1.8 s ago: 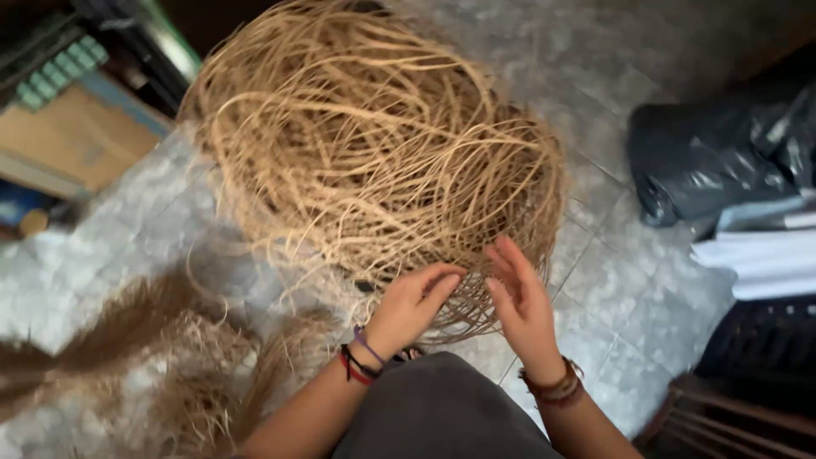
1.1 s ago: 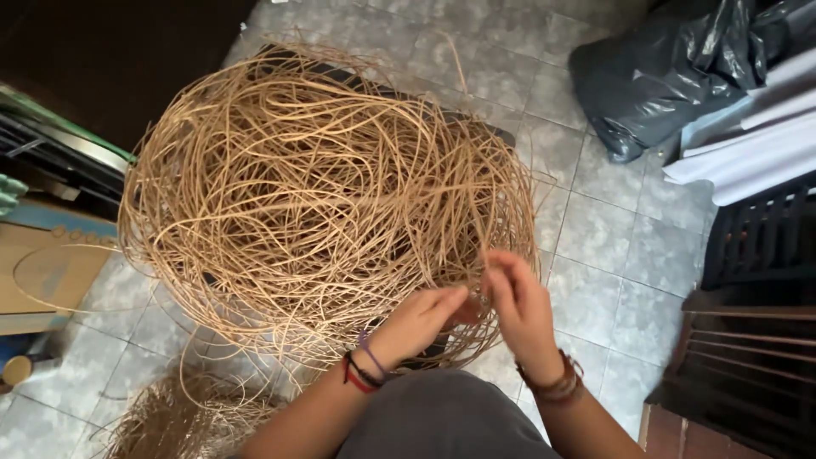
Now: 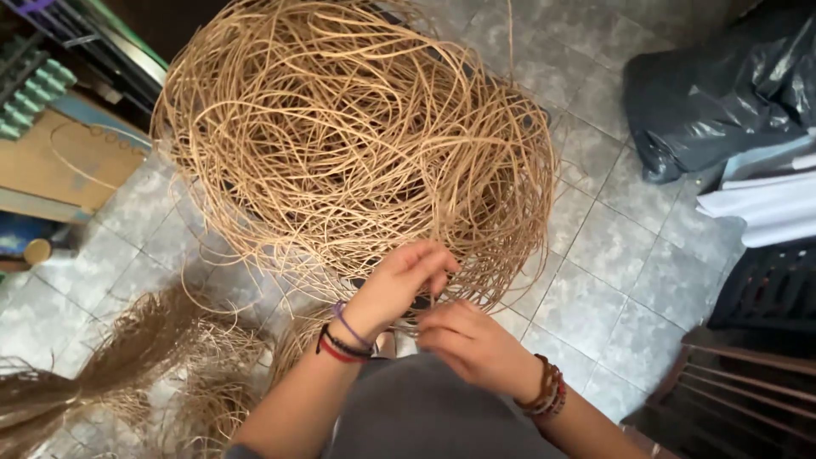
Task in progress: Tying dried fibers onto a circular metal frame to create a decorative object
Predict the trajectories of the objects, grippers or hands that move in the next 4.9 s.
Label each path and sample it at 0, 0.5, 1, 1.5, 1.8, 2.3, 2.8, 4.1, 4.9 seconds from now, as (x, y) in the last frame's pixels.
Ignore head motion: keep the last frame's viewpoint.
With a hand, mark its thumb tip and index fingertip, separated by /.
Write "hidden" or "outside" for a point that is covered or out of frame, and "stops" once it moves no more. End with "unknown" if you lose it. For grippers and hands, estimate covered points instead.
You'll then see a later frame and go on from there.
tan dried fiber strand: (431, 296) (435, 318) (398, 268) (395, 237) (393, 209) (409, 197) (414, 210) (413, 222) (353, 301)
left hand: (445, 253)/(456, 272) (403, 339)/(396, 341) (392, 202)/(413, 214) (372, 281)/(356, 310) (400, 219)/(407, 238) (416, 218)/(419, 221) (410, 255)/(413, 260) (342, 298)/(340, 312) (317, 317)/(331, 288)
right hand: (428, 347)/(419, 342) (469, 253)/(449, 271) (394, 321)/(391, 316) (435, 171)/(420, 183) (390, 188)/(380, 201) (418, 173)/(405, 193) (436, 161)/(426, 181) (414, 202)/(426, 243) (375, 294)/(380, 319)

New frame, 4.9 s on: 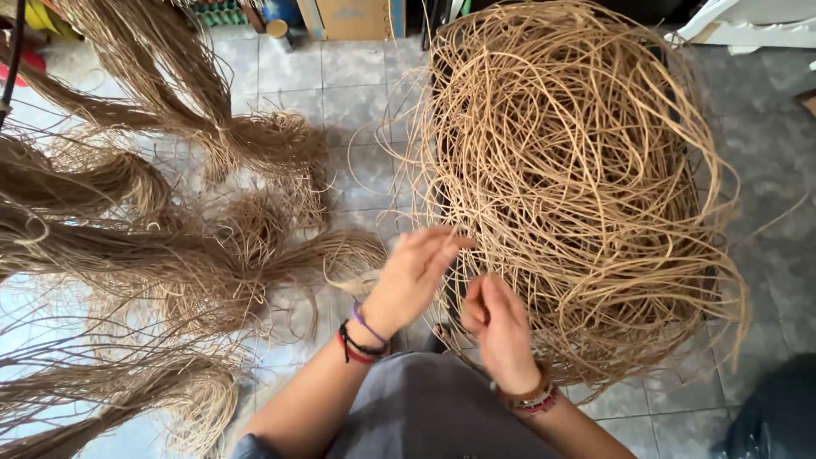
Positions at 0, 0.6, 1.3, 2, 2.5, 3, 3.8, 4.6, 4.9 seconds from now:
tan dried fiber strand: (474, 265) (465, 260) (470, 251) (348, 288) (187, 317) (123, 313) (47, 212) (77, 298) (95, 301)
left hand: (453, 248)/(472, 242) (449, 237)/(462, 221) (485, 249)/(522, 248) (306, 308)/(320, 287) (185, 352)/(180, 310) (106, 351)/(113, 327) (117, 308)/(36, 276) (46, 336)/(68, 339) (35, 340)/(56, 345)
right hand: (487, 279)/(472, 297) (473, 288)/(455, 301) (482, 269)/(459, 280) (380, 282)/(373, 289) (199, 324)/(193, 324) (144, 315)/(145, 316) (114, 307)/(134, 298) (91, 256)/(102, 266) (139, 274)/(155, 259)

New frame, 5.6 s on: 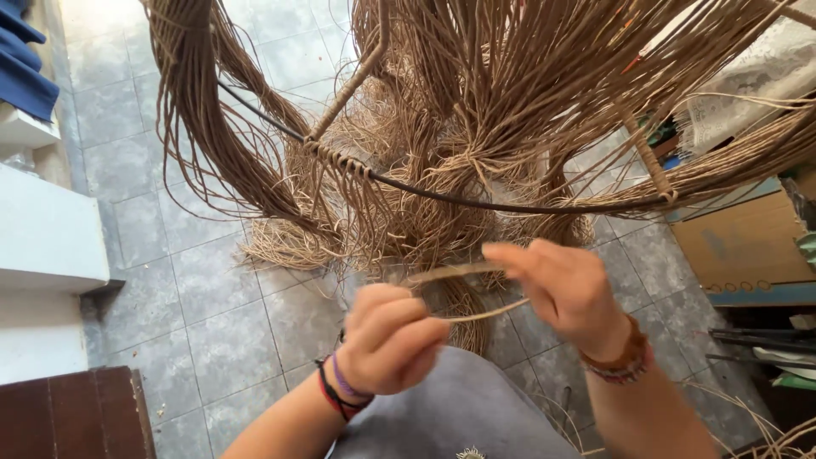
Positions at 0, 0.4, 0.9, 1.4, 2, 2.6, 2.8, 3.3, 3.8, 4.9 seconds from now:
tan dried fiber strand: (456, 270) (471, 195) (487, 226) (495, 227) (478, 242) (473, 248) (481, 247) (474, 254) (468, 246) (430, 232)
left hand: (437, 341)/(446, 325) (466, 219)/(457, 178) (486, 303)/(473, 294) (485, 197)/(489, 189) (457, 308)/(445, 306) (455, 284)/(449, 279) (487, 268)/(488, 257) (437, 305)/(427, 301) (460, 277)/(471, 277) (425, 264)/(447, 228)
right hand: (510, 268)/(489, 253) (484, 201)/(482, 199) (489, 281)/(466, 254) (503, 245)/(499, 231) (488, 253)/(484, 255) (493, 243)/(484, 253) (494, 241)/(483, 251) (494, 250)/(482, 257) (482, 255)/(471, 258) (446, 249)/(432, 260)

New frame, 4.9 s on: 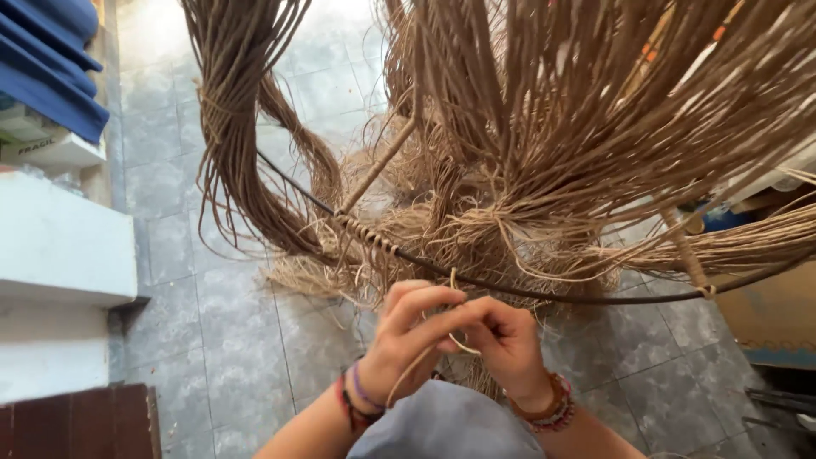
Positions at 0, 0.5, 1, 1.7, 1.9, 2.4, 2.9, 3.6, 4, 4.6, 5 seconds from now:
tan dried fiber strand: (454, 306) (452, 300) (452, 315) (430, 292) (430, 289) (438, 295) (390, 269) (399, 264) (414, 256) hidden hidden
left hand: (449, 350)/(473, 308) (407, 217)/(413, 266) (403, 205)/(408, 249) (378, 380)/(416, 400) (436, 319)/(450, 276) (458, 302)/(469, 293) (412, 270)/(443, 275) (416, 289)/(425, 295) (414, 335)/(375, 332) outside outside
right hand: (470, 321)/(454, 327) (477, 336)/(470, 320) (476, 343)/(472, 325) (441, 308)/(436, 331) (431, 343)/(433, 344) (483, 303)/(497, 307) (481, 302)/(496, 301) (474, 295)/(489, 295) (476, 296)/(485, 263) outside outside

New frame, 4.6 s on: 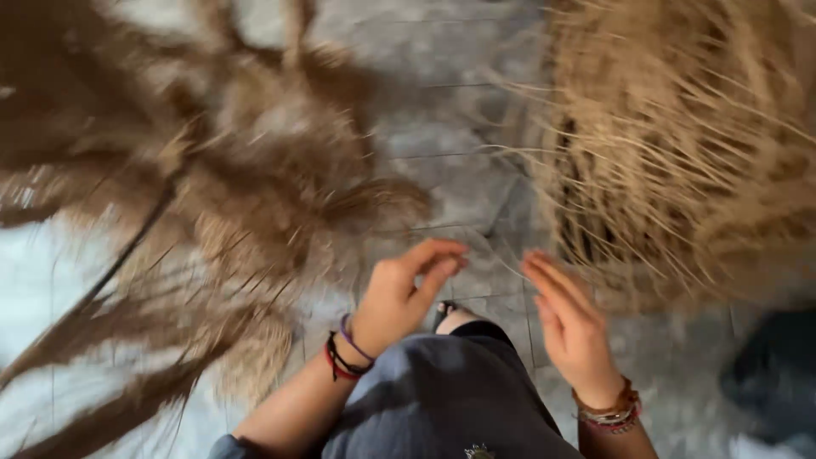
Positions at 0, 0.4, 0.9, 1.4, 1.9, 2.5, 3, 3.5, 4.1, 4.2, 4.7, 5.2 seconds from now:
tan dried fiber strand: hidden hidden hidden hidden (815, 248) (794, 269) (776, 274) outside (807, 206) (793, 199) (760, 207) (775, 201)
left hand: (451, 267)/(464, 254) (687, 255)/(694, 241) (752, 191)/(767, 182) (775, 199)/(774, 211) outside outside (770, 271)/(755, 276) outside/(813, 241) outside outside (764, 161)/(753, 172) outside/(794, 204)
right hand: (541, 295)/(525, 262) (681, 294)/(688, 257) (765, 208)/(813, 175) outside outside/(806, 280) outside/(805, 291) outside/(815, 262) outside (770, 227)/(750, 254) (777, 220)/(747, 234) outside/(801, 198) (758, 216)/(742, 219)

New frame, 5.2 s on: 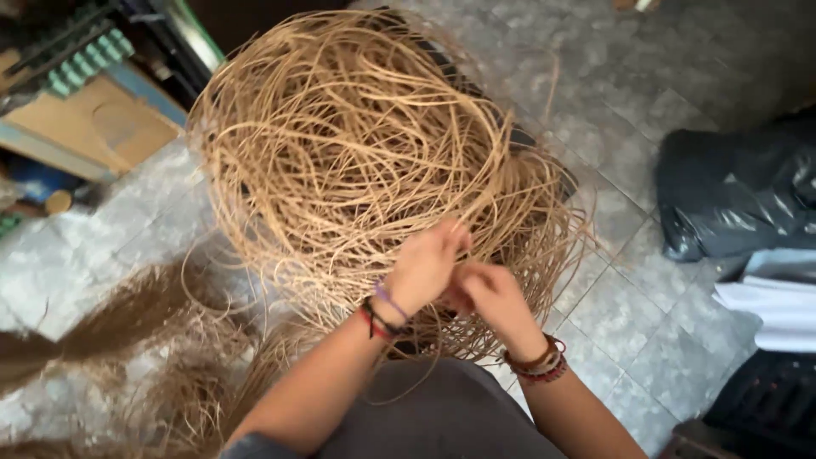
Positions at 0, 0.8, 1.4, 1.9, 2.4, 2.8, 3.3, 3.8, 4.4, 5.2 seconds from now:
tan dried fiber strand: (456, 259) (471, 227) (472, 235) (370, 251) (309, 362) outside outside outside outside outside
left hand: (471, 233)/(472, 249) (436, 183)/(465, 209) (429, 249)/(447, 256) (353, 230)/(399, 232) (364, 435)/(378, 454) outside outside outside outside outside
right hand: (458, 276)/(450, 286) (478, 225)/(459, 236) (545, 175)/(530, 179) (397, 287)/(398, 307) (300, 390)/(305, 408) outside outside outside outside outside

